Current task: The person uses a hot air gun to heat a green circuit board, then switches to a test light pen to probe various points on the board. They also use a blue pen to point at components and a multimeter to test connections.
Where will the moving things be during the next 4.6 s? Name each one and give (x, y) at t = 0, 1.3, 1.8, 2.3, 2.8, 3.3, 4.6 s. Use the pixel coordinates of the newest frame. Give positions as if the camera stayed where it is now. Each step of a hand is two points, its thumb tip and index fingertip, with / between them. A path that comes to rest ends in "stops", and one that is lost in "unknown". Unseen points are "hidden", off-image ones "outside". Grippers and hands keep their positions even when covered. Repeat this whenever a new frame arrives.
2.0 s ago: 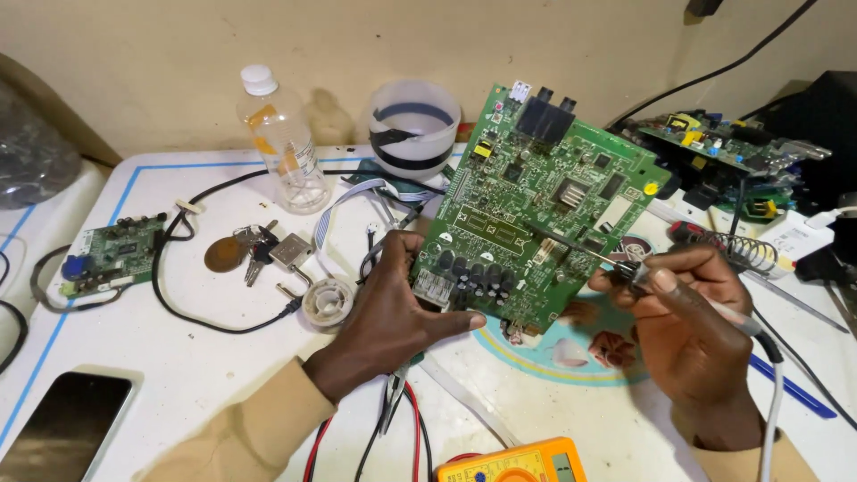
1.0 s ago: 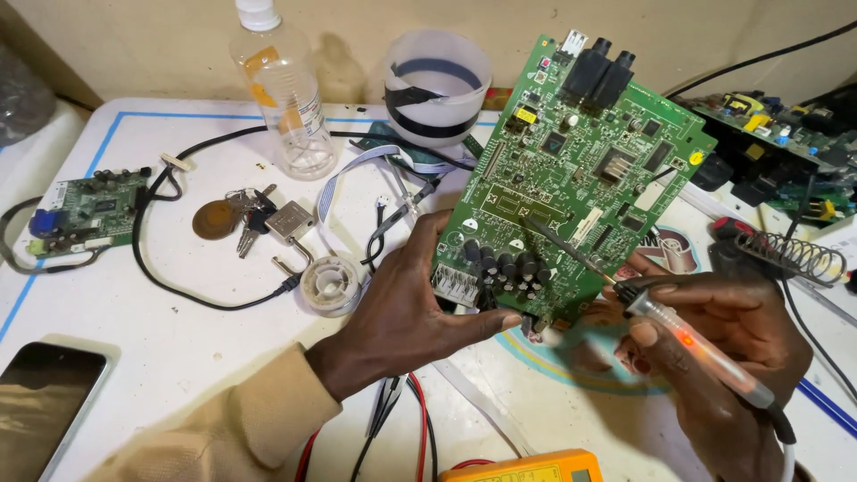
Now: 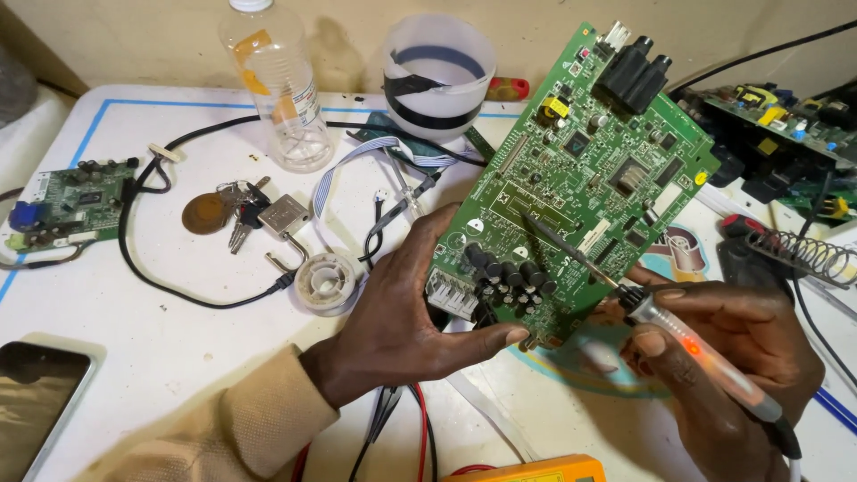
left hand: (518, 330)/(469, 198) (518, 331)/(471, 196) (518, 333)/(462, 189) (516, 334)/(460, 192) (516, 331)/(460, 189) (518, 329)/(464, 189) (518, 334)/(462, 179)
right hand: (645, 333)/(675, 307) (632, 341)/(669, 310) (634, 336)/(670, 308) (634, 338)/(671, 309) (633, 336)/(668, 309) (634, 337)/(666, 309) (628, 340)/(661, 308)

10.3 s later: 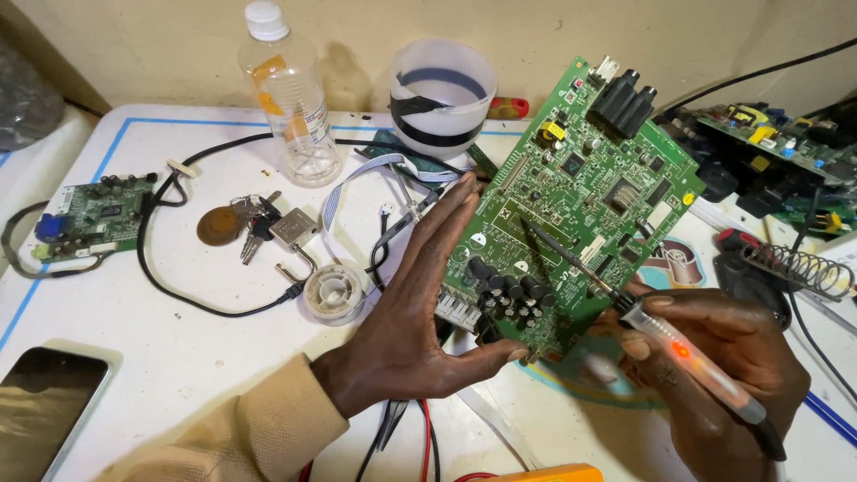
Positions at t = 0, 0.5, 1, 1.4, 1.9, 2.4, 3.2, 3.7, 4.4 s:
soldering iron with glowing clear handle: (668, 340) (672, 342) (685, 337) (691, 336) (715, 336) stops

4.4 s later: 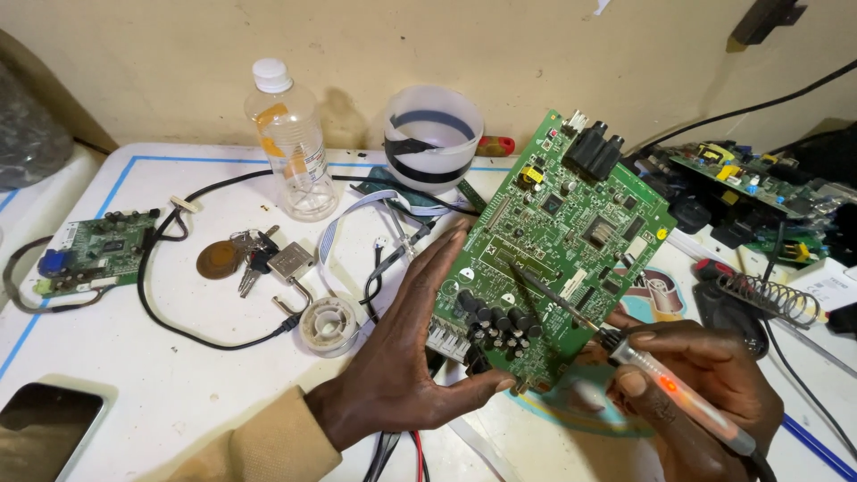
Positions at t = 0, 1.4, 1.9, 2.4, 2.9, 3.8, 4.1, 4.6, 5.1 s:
large green circuit board: (550, 249) (549, 364) (558, 365) (545, 334) (558, 344) (601, 380) (563, 315) (549, 312) (549, 312)
soldering iron with glowing clear handle: (653, 372) outside outside outside stops
blue toothbrush: (813, 443) (813, 443) (813, 443) (813, 443) (813, 443) (715, 447) (653, 428) (661, 333) (662, 277)
clear plastic bottle with white cap: (293, 145) (293, 145) (293, 145) (293, 145) (293, 145) (293, 145) (293, 145) (293, 145) (359, 156)
left hand: (509, 380)/(462, 235) (517, 422)/(509, 284) (516, 421)/(499, 276) (499, 372)/(480, 260) (501, 391)/(488, 272) (579, 435)/(527, 371) (535, 358)/(493, 315) (311, 127)/(163, 53) (377, 212)/(384, 98)
right hand: (628, 378)/(649, 344) outside outside outside (779, 430)/(774, 419) (672, 479)/(696, 437) (645, 428)/(637, 384) (660, 353)/(647, 342) (647, 298)/(639, 293)

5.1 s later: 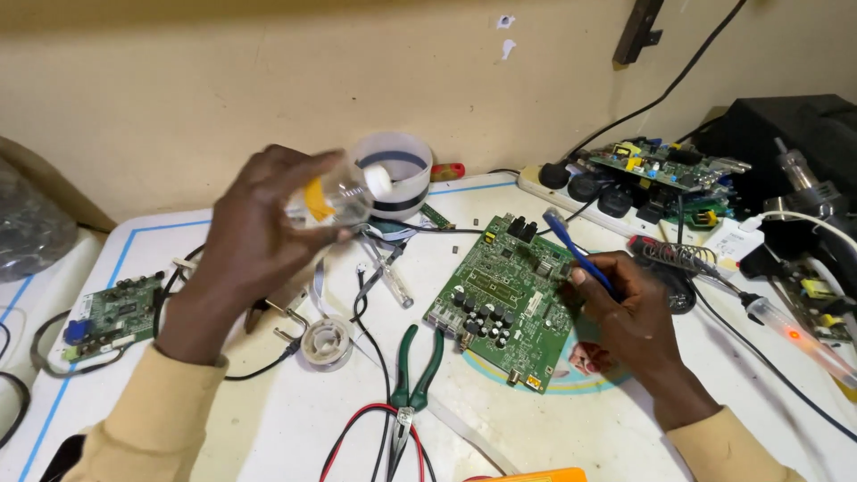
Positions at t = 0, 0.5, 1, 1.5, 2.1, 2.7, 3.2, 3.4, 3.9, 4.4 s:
large green circuit board: (506, 303) (506, 303) (506, 303) (506, 303) (506, 303) (514, 305) (494, 231) (509, 235) (551, 351) (540, 350)
blue toothbrush: (578, 254) (592, 243) (571, 260) (532, 299) (516, 291) (564, 269) (664, 228) (712, 245) (688, 250) (550, 300)
clear plastic bottle with white cap: (328, 199) (373, 241) (384, 244) (299, 194) (286, 198) (296, 210) stops
left hand: (348, 241)/(340, 153) (380, 259)/(437, 232) (395, 272)/(444, 238) (328, 211)/(285, 159) (335, 223)/(231, 178) (507, 355)/(481, 297) (442, 271)/(442, 258) (455, 276)/(467, 278) (525, 403)/(505, 347) (524, 428)/(500, 357)
right hand: (578, 275)/(575, 273) (608, 265)/(593, 266) (591, 276)/(574, 268) (554, 312)/(541, 307) (531, 311)/(525, 302) (584, 289)/(573, 273) (664, 260)/(655, 249) (702, 258)/(661, 273) (677, 262)/(653, 254) (563, 313)/(556, 304)

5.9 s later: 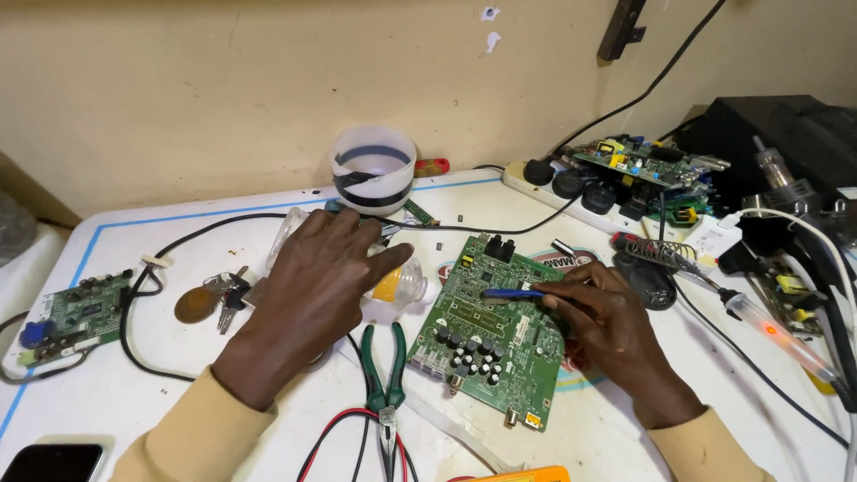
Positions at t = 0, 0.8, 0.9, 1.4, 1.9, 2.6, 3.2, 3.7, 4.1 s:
large green circuit board: (491, 329) (491, 329) (491, 329) (491, 329) (491, 329) (495, 334) (501, 335) stops
blue toothbrush: (522, 295) (500, 307) (531, 302) (525, 300) (500, 304) (488, 319) (509, 294) (514, 291) (494, 325)
clear plastic bottle with white cap: (355, 265) (368, 275) (373, 276) (374, 286) (219, 180) (246, 202) stops
left hand: (348, 277)/(408, 253) (354, 286)/(421, 257) (355, 289)/(422, 260) (374, 294)/(431, 267) (262, 190)/(202, 149) (475, 390)/(446, 280) (486, 383)/(450, 289) stops
right hand: (548, 301)/(536, 284) (520, 316)/(515, 296) (557, 309)/(553, 287) (551, 317)/(550, 300) (525, 313)/(524, 293) (505, 322)/(509, 310) (527, 299)/(534, 291) (534, 295)/(539, 289) (519, 318)/(522, 307)

